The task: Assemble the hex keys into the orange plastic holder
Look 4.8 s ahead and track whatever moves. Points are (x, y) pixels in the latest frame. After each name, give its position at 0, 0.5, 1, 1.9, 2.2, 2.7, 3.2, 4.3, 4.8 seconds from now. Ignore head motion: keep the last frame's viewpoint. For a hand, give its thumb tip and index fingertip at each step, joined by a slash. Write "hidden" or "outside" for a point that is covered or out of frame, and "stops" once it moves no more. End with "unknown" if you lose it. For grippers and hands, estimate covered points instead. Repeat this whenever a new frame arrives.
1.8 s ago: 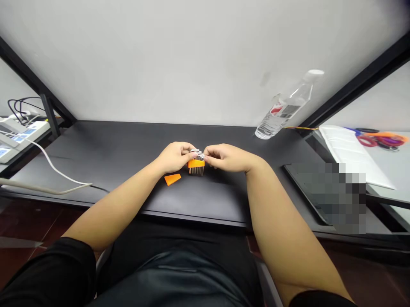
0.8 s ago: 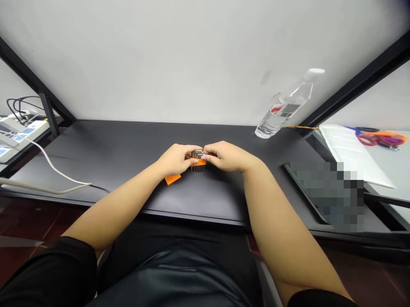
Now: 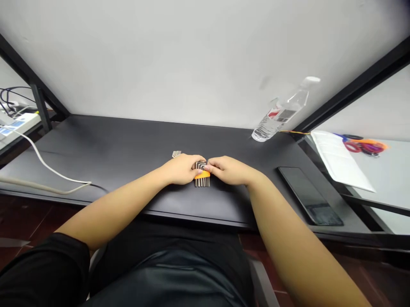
orange hex key holder: (202, 175) (204, 177) (202, 175) (213, 148) (216, 139) stops
orange hex key holder: hidden hidden hidden (170, 178) (165, 160) (179, 142) (182, 148) (184, 146) (185, 143)
tiny silver hex key: hidden hidden hidden hidden hidden hidden (193, 159) (196, 142) (193, 141)
left hand: (201, 170)/(206, 163) (201, 173)/(202, 163) (202, 178)/(203, 168) (171, 182)/(163, 173) (164, 165)/(161, 158) (181, 146)/(179, 143) (185, 150)/(184, 148) (184, 147)/(186, 146) (185, 146)/(188, 144)
right hand: (204, 166)/(211, 174) (209, 169)/(219, 172) (212, 170)/(207, 166) (191, 150)/(195, 150) (185, 165)/(188, 159) (194, 169)/(199, 167) (192, 167)/(199, 161) (200, 138)/(200, 138) (195, 141)/(194, 142)

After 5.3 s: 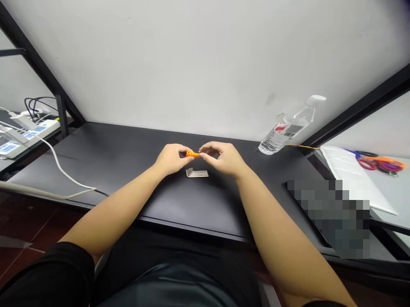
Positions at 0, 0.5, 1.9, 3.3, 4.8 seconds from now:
small silver hex key: hidden hidden hidden (199, 172) (196, 149)
right hand: (201, 155)/(200, 150) (202, 153)/(196, 138) (203, 149)/(202, 148) (196, 177)/(199, 169) (201, 148)/(195, 146)

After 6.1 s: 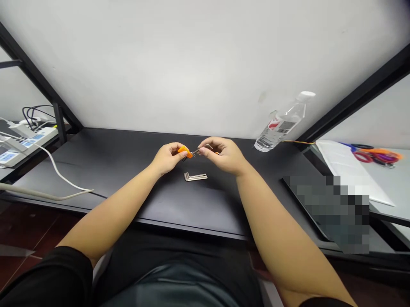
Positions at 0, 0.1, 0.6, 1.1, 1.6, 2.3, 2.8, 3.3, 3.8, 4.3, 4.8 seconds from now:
orange hex key holder: (185, 152) (186, 152) (183, 153) (184, 152) (186, 154) (181, 149) (183, 150) (186, 154) (186, 159) (188, 165) (177, 148)
medium silver hex key: (197, 176) (197, 176) (196, 177) (194, 178) (199, 147) (188, 148) hidden hidden hidden hidden hidden
long silver hex key: (196, 177) (196, 177) (196, 177) (196, 177) (196, 177) (196, 177) (194, 178) (198, 146) (194, 151) (188, 167) hidden
left hand: (191, 152)/(188, 152) (191, 152)/(189, 152) (189, 153)/(187, 153) (189, 152)/(187, 152) (192, 153)/(189, 153) (187, 146)/(183, 148) (189, 149)/(186, 150) (192, 154)/(190, 154) (192, 156)/(190, 159) (191, 159)/(192, 159) (181, 144)/(179, 145)
right hand: (200, 150)/(199, 149) (199, 148)/(198, 147) (186, 164)/(183, 157) (195, 185)/(199, 180) (201, 145)/(200, 144) (192, 156)/(193, 151) (199, 185)/(200, 182) (201, 146)/(199, 145) (195, 156)/(187, 141) (183, 176)/(178, 147) (196, 187)/(194, 184)

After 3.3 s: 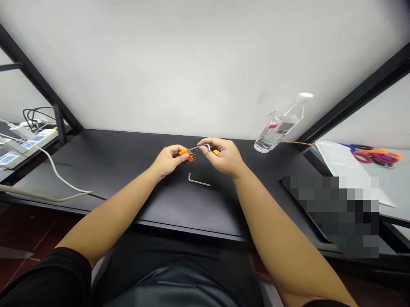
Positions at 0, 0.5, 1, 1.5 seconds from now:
orange hex key holder: (186, 155) (186, 160) (188, 166) (177, 149)
long silver hex key: (198, 148) (194, 152) (188, 169) hidden
left hand: (192, 155)/(190, 155) (192, 158)/(190, 160) (191, 160)/(192, 160) (181, 145)/(179, 146)
right hand: (201, 148)/(199, 147) (195, 157)/(187, 142) (183, 178)/(178, 148) (196, 189)/(195, 185)

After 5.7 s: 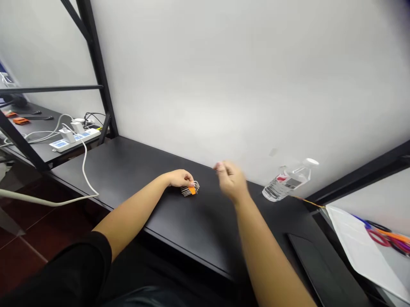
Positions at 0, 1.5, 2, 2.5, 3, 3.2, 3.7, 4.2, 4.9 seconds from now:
orange hex key holder: hidden (229, 186) (229, 186) (229, 186) (209, 203) (205, 203) (204, 200) (206, 191) (209, 192)
left hand: (196, 186)/(193, 185) (197, 187)/(195, 187) (194, 179)/(196, 174) (192, 182)/(193, 175) (195, 181)/(194, 176) (206, 195)/(198, 192) (205, 205)/(204, 192) (208, 191)/(203, 191) (210, 191)/(208, 193)

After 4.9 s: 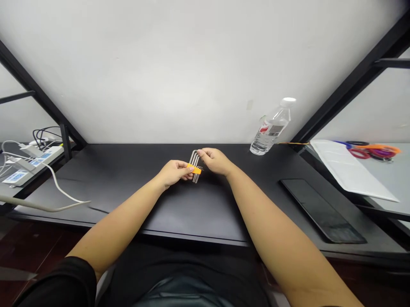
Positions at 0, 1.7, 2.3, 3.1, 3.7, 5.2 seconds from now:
orange hex key holder: (194, 170) (188, 165) (186, 162) (188, 163) (195, 175) (202, 198)
bunch of large silver hex keys: (195, 162) (209, 167) (209, 166) (207, 169) stops
bunch of small silver hex keys: hidden (190, 172) (188, 169) (192, 163) (212, 154) (208, 167)
left hand: (196, 168)/(196, 170) (189, 164)/(190, 166) (187, 160)/(188, 162) (189, 161)/(189, 162) (197, 172)/(198, 176) (185, 174)/(179, 168)
right hand: (197, 151)/(205, 161) (202, 155)/(199, 151) (217, 157)/(215, 157) (198, 159)/(195, 161) (214, 152)/(218, 159) (207, 171)/(210, 168)

